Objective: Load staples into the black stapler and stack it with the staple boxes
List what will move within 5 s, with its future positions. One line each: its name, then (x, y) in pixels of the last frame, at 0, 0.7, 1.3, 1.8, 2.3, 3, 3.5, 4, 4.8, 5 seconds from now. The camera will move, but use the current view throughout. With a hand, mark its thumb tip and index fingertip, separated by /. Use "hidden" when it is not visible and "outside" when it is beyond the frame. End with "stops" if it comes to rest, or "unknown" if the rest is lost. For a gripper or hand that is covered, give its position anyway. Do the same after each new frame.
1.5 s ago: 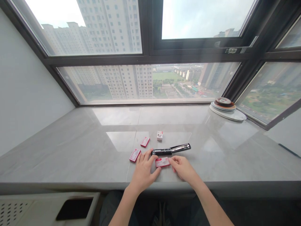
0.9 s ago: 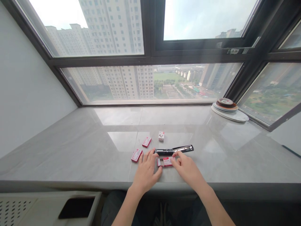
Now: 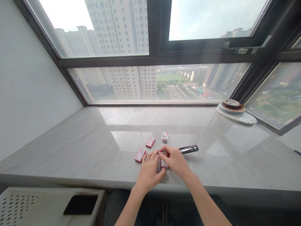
black stapler: (180, 151) (180, 151) (179, 152) (166, 152) (170, 151) (178, 157) (172, 153) (140, 151) (134, 147) (134, 147)
pink staple box: (164, 163) (170, 162) (170, 163) (170, 163) (148, 158) hidden hidden hidden hidden (126, 153)
pink staple box: (140, 155) (140, 155) (140, 155) (140, 155) (144, 153) hidden hidden hidden (120, 153) (120, 153)
pink staple box: (150, 143) (150, 143) (150, 143) (150, 143) (150, 143) (158, 136) (158, 144) (145, 143) (124, 142) (124, 142)
small white patterned box: (165, 137) (165, 137) (165, 137) (165, 137) (165, 137) (166, 136) (164, 145) (134, 146) (129, 142) (129, 142)
left hand: (163, 168)/(165, 157) (159, 160)/(160, 165) (173, 166)/(169, 155) (173, 168)/(170, 162) (150, 159)/(147, 146) (168, 144)/(166, 134) (164, 154)/(165, 144) (134, 154)/(137, 145) (139, 152)/(142, 147) (167, 158)/(166, 145)
right hand: (162, 153)/(161, 155) (179, 162)/(181, 168) (191, 149)/(188, 146) (165, 154)/(168, 151) (169, 152)/(173, 150) (178, 153)/(179, 148) (171, 153)/(169, 151) (139, 151)/(138, 149) (168, 150)/(166, 143) (178, 158)/(176, 148)

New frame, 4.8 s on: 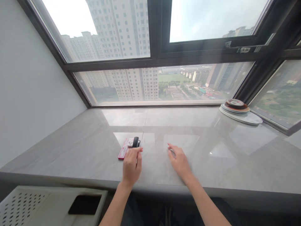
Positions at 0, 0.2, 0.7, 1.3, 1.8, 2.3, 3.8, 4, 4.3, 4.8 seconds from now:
black stapler: (136, 143) (136, 143) (136, 143) (136, 143) (136, 143) (136, 143) (166, 145) (169, 144) (177, 147) (177, 147)
pink staple box: hidden (128, 153) (128, 153) (128, 153) (128, 153) (128, 153) (128, 153) (128, 153) (128, 153) (134, 156)
left hand: (141, 152)/(144, 147) (169, 158)/(168, 145) (169, 158)/(168, 147) unknown
right hand: (170, 150)/(168, 144) (180, 159)/(178, 148) (177, 160)/(177, 148) unknown

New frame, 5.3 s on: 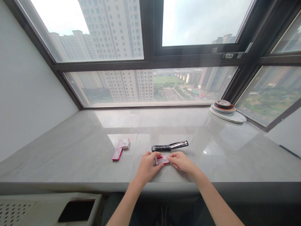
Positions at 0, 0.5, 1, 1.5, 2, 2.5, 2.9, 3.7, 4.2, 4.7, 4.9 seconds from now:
black stapler: (170, 147) (170, 147) (170, 147) (170, 147) (170, 147) (171, 150) (171, 149) (171, 149) (160, 150) (177, 148) (173, 152)
pink staple box: (163, 160) (169, 159) (160, 159) (169, 158) (166, 160) (167, 160) (167, 160) (167, 160) (167, 160) (161, 157) (159, 156)
left hand: (162, 164)/(162, 156) (160, 163)/(161, 153) (160, 164)/(161, 151) (160, 162)/(159, 150) (155, 152)/(155, 150) (160, 156)/(159, 151) (160, 155)/(159, 151) (159, 155)/(159, 150) (160, 155)/(158, 151) (159, 167)/(171, 157) (157, 164)/(162, 148)
right hand: (166, 157)/(168, 162) (175, 155)/(177, 157) (164, 158)/(164, 159) (176, 157)/(176, 156) (169, 160)/(167, 154) (163, 150)/(161, 150) (162, 150)/(160, 149) (179, 142)/(178, 141) (163, 152)/(162, 150) (175, 143)/(175, 145) (173, 149)/(171, 147)

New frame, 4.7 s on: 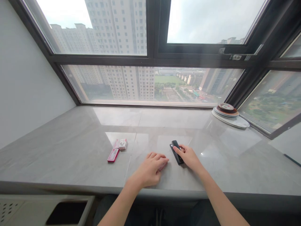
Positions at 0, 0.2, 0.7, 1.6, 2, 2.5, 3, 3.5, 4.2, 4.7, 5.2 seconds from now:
black stapler: (177, 153) (173, 157) (167, 157) (167, 157) (168, 158) (167, 158) (168, 157) (168, 157) (168, 157) (197, 151) (218, 150)
pink staple box: (113, 155) (113, 155) (113, 155) (161, 161) (161, 162) (161, 162) hidden hidden hidden hidden hidden
pink staple box: (117, 144) (117, 144) (117, 144) (117, 144) (123, 153) (133, 165) (163, 159) (162, 160) (162, 161) (193, 155) (215, 154)
small white patterned box: (123, 144) (123, 144) (123, 144) (123, 144) (123, 144) (123, 144) (123, 144) (137, 145) (160, 148) (184, 145) (207, 142)
left hand: (158, 173)/(171, 162) (156, 169)/(162, 152) (140, 153)/(139, 149) (164, 171)/(165, 158) (132, 139)/(135, 132) (132, 171)/(134, 159) (167, 171)/(168, 151) (137, 141)/(137, 142) (159, 148)/(159, 146) unknown
right hand: (176, 148)/(176, 149) (173, 153)/(171, 151) (168, 155)/(168, 152) (168, 155)/(168, 153) (169, 155)/(168, 154) (168, 155)/(168, 154) (170, 154)/(169, 152) (165, 172)/(168, 153) (165, 172)/(163, 157) (196, 164)/(191, 156) (216, 161)/(216, 156)

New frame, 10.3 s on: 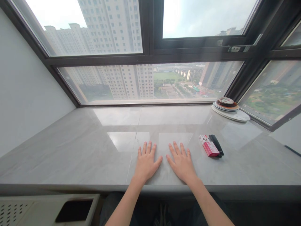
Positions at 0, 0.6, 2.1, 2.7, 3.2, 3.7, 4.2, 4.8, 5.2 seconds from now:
black stapler: (216, 146) (216, 146) (172, 153) (172, 152) (173, 154) (160, 152) (171, 151) stops
pink staple box: hidden hidden (150, 154) (150, 154) (154, 156) (162, 164) (162, 164) (164, 163) (167, 164)
pink staple box: (211, 148) (211, 148) (139, 142) (131, 157) stops
left hand: (161, 157)/(158, 145) (162, 156)/(157, 144) (142, 144)/(137, 137) (135, 158)/(132, 149) (157, 157)/(154, 151) (164, 168)/(163, 156) (160, 168)/(161, 156) (160, 169)/(159, 161) (158, 170)/(157, 164)
right hand: (168, 157)/(170, 145) (215, 141)/(213, 146) (174, 149)/(174, 148) (173, 149)/(173, 147) (172, 150)/(175, 144) (156, 154)/(155, 149) (191, 145)/(187, 145) (169, 160)/(171, 167) (174, 160)/(176, 160)

